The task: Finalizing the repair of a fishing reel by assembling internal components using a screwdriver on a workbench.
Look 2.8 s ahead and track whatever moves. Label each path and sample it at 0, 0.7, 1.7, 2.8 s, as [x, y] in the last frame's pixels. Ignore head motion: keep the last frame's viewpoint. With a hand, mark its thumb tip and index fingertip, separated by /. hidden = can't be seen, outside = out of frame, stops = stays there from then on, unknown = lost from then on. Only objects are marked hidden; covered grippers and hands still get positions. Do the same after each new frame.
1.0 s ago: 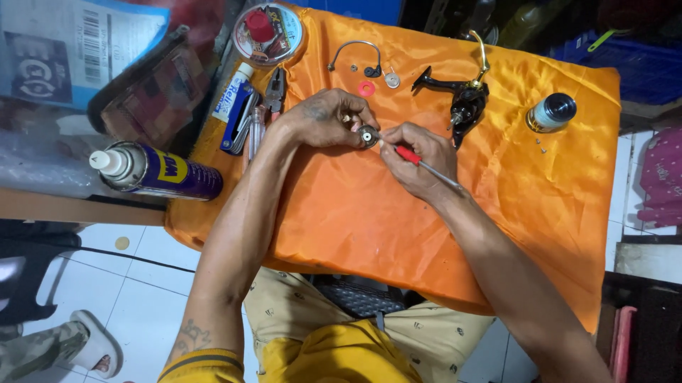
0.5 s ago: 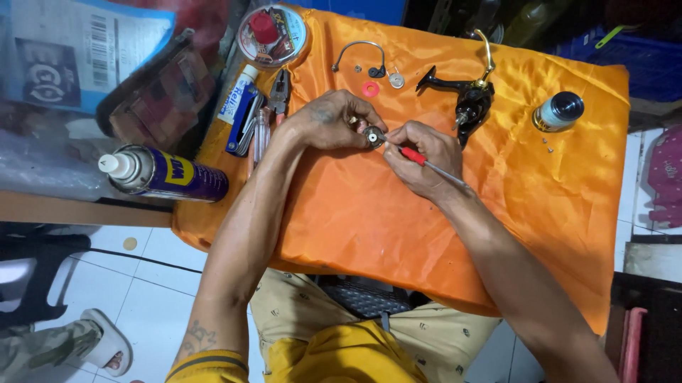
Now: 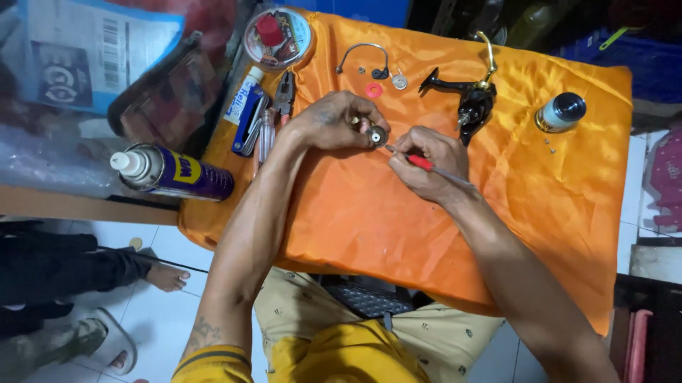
red-handled screwdriver: [426, 166] [390, 179] stops
round reel part with gold knob: [373, 134] [381, 86] [414, 109] [409, 103]
left hand: [372, 147]/[385, 131] [390, 94]/[387, 69] [422, 115]/[411, 100] [397, 113]/[415, 86]
right hand: [398, 152]/[403, 151] [403, 144]/[402, 151] [420, 126]/[423, 129] [411, 125]/[427, 92]

